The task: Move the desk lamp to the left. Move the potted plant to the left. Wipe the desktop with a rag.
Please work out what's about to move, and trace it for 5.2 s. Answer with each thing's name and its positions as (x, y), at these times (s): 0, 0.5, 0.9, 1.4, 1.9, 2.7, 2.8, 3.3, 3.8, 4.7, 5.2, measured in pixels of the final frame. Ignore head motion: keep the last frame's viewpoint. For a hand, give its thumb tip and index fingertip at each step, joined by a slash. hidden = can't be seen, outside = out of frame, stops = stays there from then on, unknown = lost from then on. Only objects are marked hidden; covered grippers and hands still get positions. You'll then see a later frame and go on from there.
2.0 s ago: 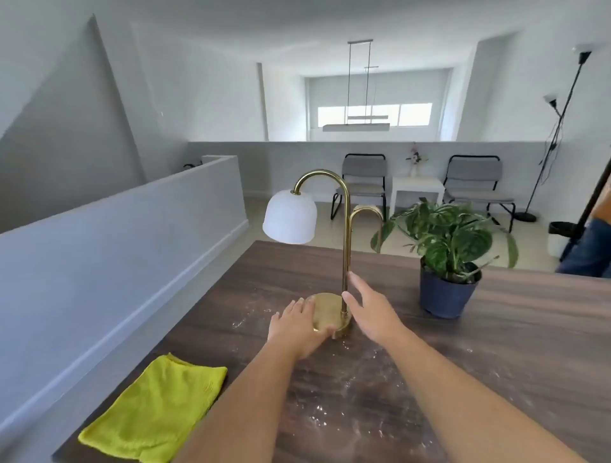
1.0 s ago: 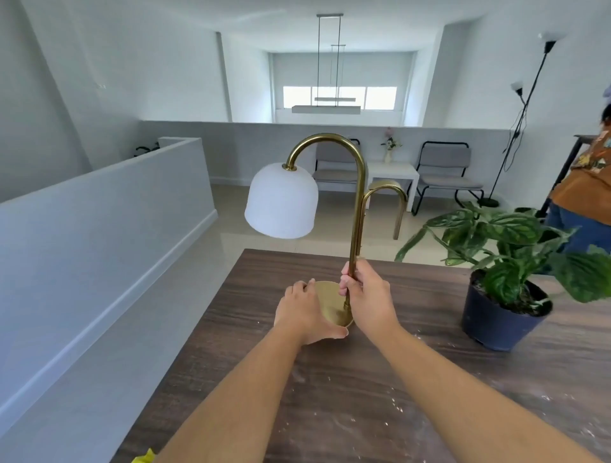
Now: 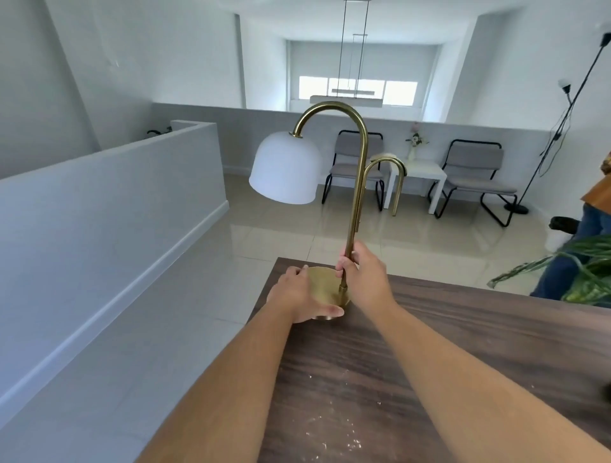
leafy plant in dark blue pot: (592, 282) (592, 282) (592, 282) (592, 282) (584, 305) (411, 253) (413, 253) (429, 256) stops
left hand: (343, 311)/(305, 264) (378, 338)/(341, 271) outside/(538, 379) outside outside/(598, 322) (409, 317)/(386, 268) (408, 318)/(385, 270) (407, 333)/(371, 279) outside outside outside
right hand: (345, 258)/(340, 259) (419, 314)/(420, 283) outside outside outside (428, 316)/(441, 275) (430, 317)/(443, 275) (458, 336)/(475, 295) outside outside outside

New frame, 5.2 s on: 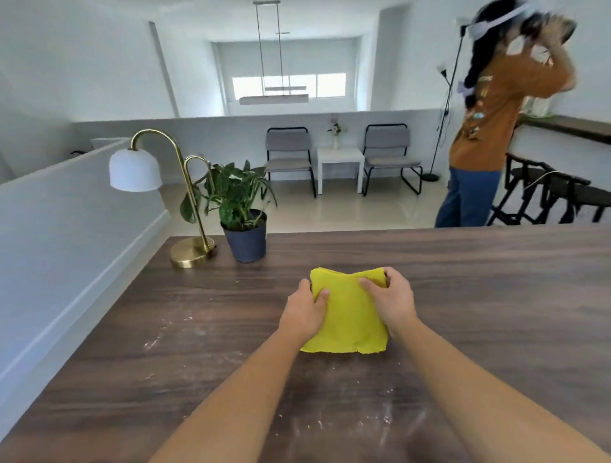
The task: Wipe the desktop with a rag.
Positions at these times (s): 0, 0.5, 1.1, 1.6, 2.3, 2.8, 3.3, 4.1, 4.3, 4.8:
yellow cleaning rag: (347, 311) (318, 309) (331, 283) (403, 283) (450, 310) (352, 325) (424, 342) (439, 379) (341, 408) (508, 429)
left hand: (325, 288)/(313, 297) (284, 280)/(274, 279) (267, 288)/(260, 274) (262, 287)/(256, 277) (261, 286)/(260, 282) (264, 288)/(262, 284) (310, 286)/(309, 275) (330, 309)/(327, 289) (323, 307)/(326, 293) (329, 354)/(338, 334)
right hand: (359, 279)/(370, 286) (321, 276)/(328, 261) (301, 278)/(315, 260) (373, 276)/(385, 261) (415, 300)/(423, 281) (323, 324)/(325, 297) (386, 332)/(398, 305) (395, 366)/(408, 332) (294, 404)/(309, 358) (446, 402)/(465, 366)

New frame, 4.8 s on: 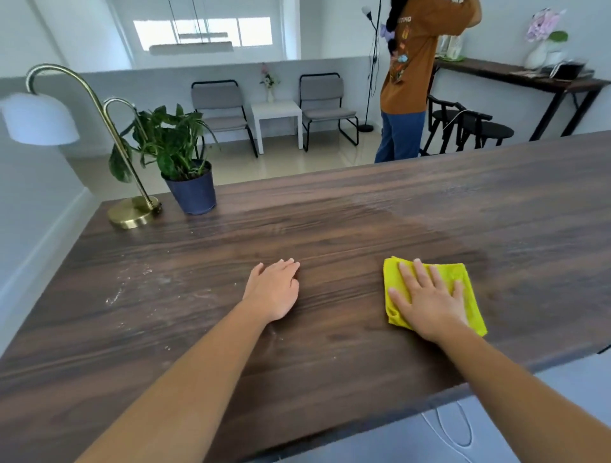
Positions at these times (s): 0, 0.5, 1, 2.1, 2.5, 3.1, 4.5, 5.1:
yellow cleaning rag: (432, 296) (474, 326) (312, 399) (294, 284) (242, 323) (234, 264) (293, 222) (163, 248)
left hand: (292, 272)/(298, 258) (286, 289)/(288, 271) (159, 337)/(133, 319) (49, 357)/(47, 335) (55, 329)/(52, 312) (65, 307)/(56, 289) (58, 296)/(48, 282) (45, 310)/(31, 293)
right hand: (389, 288)/(401, 261) (428, 321)/(431, 288) (277, 436)/(254, 368) (251, 291)/(268, 261) (196, 345)/(219, 290) (198, 269)/(222, 243) (264, 223)/(279, 207) (132, 253)/(138, 235)

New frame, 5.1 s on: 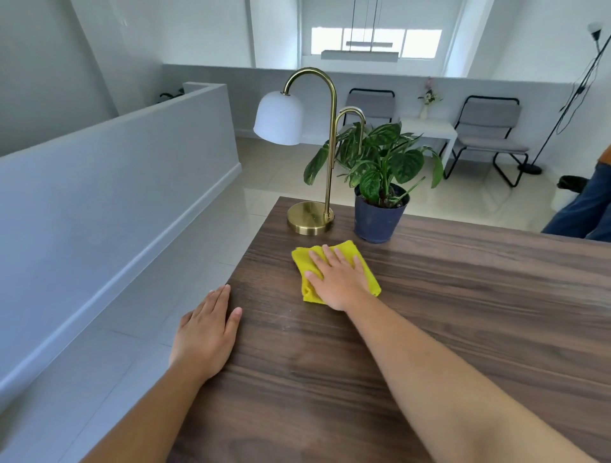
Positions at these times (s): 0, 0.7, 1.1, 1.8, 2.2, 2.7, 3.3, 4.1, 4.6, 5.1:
yellow cleaning rag: (335, 272) (297, 273) (364, 274) (284, 325) (352, 338) (425, 387) outside (255, 430) (294, 290) (310, 384)
left hand: (236, 305)/(226, 280) (218, 327)/(208, 298) (217, 330)/(206, 298) (208, 352)/(206, 306) (187, 392)/(185, 352) (159, 453)/(151, 402) (177, 453)/(159, 410) (180, 437)/(160, 390) (195, 380)/(177, 340) (214, 358)/(197, 322)
right hand: (309, 269)/(314, 249) (266, 270)/(281, 250) (337, 266)/(343, 249) (254, 324)/(256, 294) (313, 334)/(329, 302) (385, 382)/(386, 342) outside (207, 453)/(203, 396) (267, 289)/(268, 267) (272, 398)/(274, 346)

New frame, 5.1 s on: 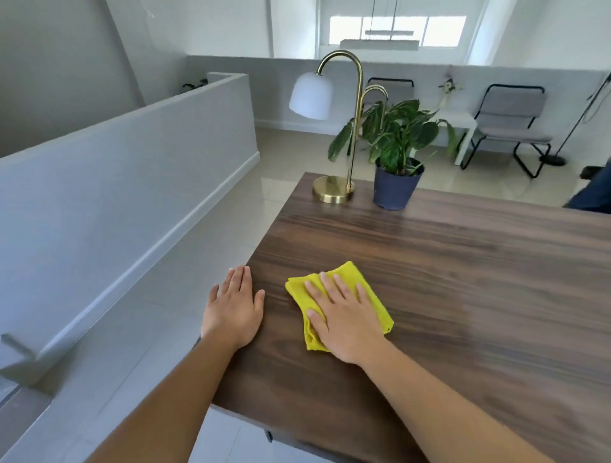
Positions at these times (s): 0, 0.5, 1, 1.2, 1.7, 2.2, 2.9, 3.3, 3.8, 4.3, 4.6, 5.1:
yellow cleaning rag: (338, 305) (569, 348) outside outside outside (550, 408) (436, 268) outside (585, 387) (456, 385) (459, 325) (465, 333)
left hand: (260, 285)/(245, 261) (367, 320)/(347, 284) (428, 327)/(403, 292) (427, 327)/(402, 292) (425, 327)/(401, 291) (414, 298)/(388, 268) (405, 289)/(379, 257) (406, 291)/(379, 260) (382, 305)/(363, 277) (351, 329)/(335, 296) (349, 330)/(334, 297) (371, 333)/(340, 297)
right hand: (309, 309)/(307, 280) (541, 336)/(553, 311) outside outside outside (591, 434)/(536, 361) (429, 260)/(428, 242) outside (577, 383)/(563, 344) (444, 414)/(443, 348) (440, 327)/(460, 297) (455, 338)/(470, 305)

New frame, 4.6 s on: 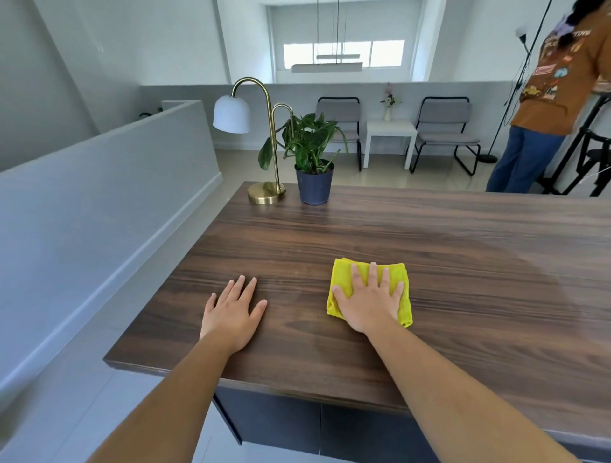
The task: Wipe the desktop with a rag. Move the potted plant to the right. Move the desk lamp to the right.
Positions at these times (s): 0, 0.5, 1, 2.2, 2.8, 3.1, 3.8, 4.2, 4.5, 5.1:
leafy plant in dark blue pot: (312, 159) (312, 159) (312, 159) (332, 153) (412, 174) (419, 187) (427, 188) stops
yellow cleaning rag: (369, 291) (373, 296) (368, 307) (368, 307) (368, 307) (368, 307) (368, 307) (368, 307) (368, 307) hidden
left hand: (263, 297)/(253, 274) (279, 297)/(258, 274) (287, 236)/(267, 212) (326, 186)/(315, 165) (401, 210)/(388, 184) (407, 225)/(393, 199) (393, 229)/(377, 201) (314, 219)/(297, 194) (271, 197)/(257, 175) (276, 200)/(262, 174)
right hand: (335, 285)/(355, 263) (344, 291)/(361, 267) (353, 226)/(366, 211) (342, 191)/(344, 164) (421, 215)/(425, 186) (428, 229)/(434, 200) (420, 247)/(425, 236) (334, 217)/(338, 203) (294, 188)/(300, 176) (273, 160)/(275, 155)

